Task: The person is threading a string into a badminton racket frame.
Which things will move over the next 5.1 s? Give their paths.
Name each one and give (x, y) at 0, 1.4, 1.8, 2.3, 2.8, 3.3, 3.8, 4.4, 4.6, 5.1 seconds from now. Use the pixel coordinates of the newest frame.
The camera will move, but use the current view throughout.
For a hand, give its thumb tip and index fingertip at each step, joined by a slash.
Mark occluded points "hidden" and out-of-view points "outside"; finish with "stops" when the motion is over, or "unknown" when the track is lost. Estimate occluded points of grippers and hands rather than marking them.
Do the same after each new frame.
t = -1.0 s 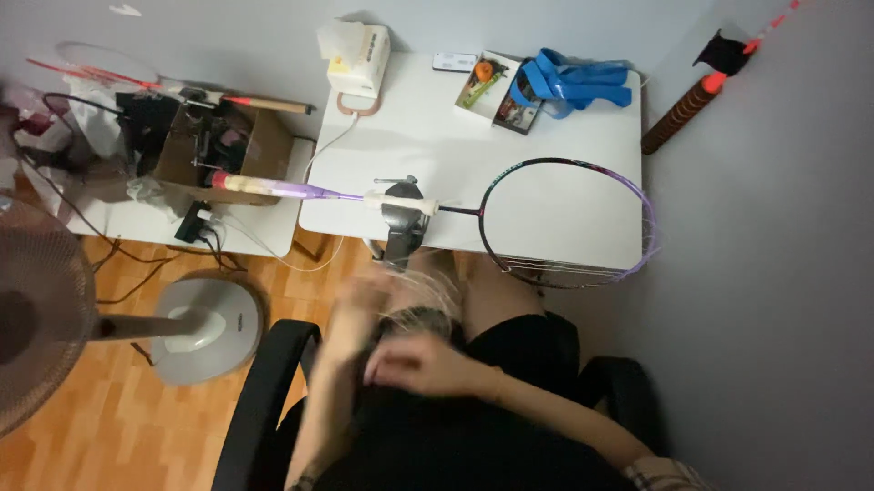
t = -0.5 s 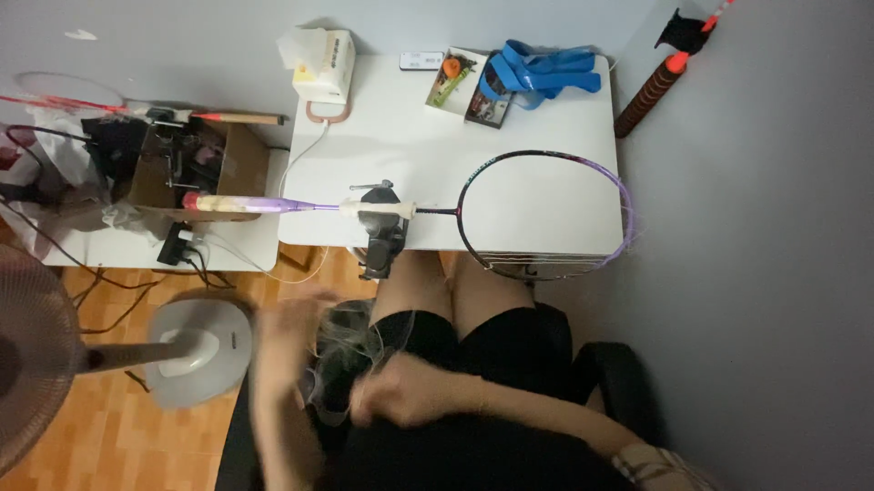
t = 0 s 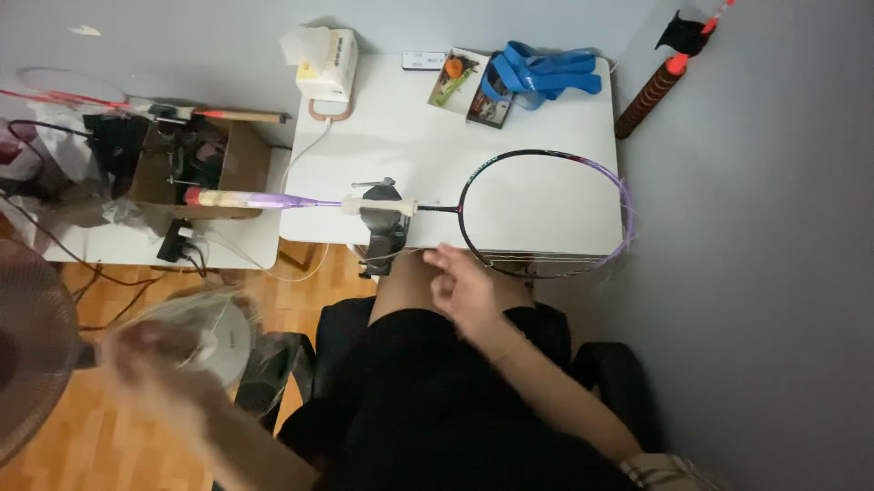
white racket string bundle: (205, 344) (381, 32) (441, 169) (440, 188) (425, 185) (425, 186) (427, 180) (435, 182) (431, 184) (430, 189)
right hand: (455, 251)/(434, 250) (429, 239)/(424, 252) (409, 268)/(405, 277) (354, 346)/(342, 349) (412, 212)/(415, 232) (413, 100)/(405, 112) (441, 211)/(445, 219) (420, 268)/(407, 259) (426, 279)/(410, 266) (431, 282)/(425, 283)

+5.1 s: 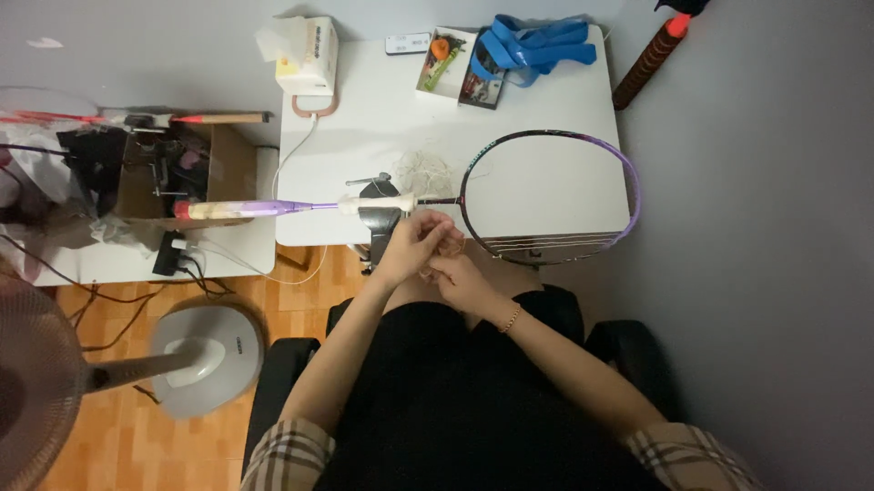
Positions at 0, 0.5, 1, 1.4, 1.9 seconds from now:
left hand: (447, 224)/(453, 226) (447, 223)/(454, 227) (452, 225)/(459, 228) (460, 224)/(462, 210) (467, 220)/(469, 219)
right hand: (431, 272)/(425, 273) (434, 272)/(428, 274) (428, 270)/(425, 268) (441, 266)/(435, 266) (435, 253)/(433, 256)

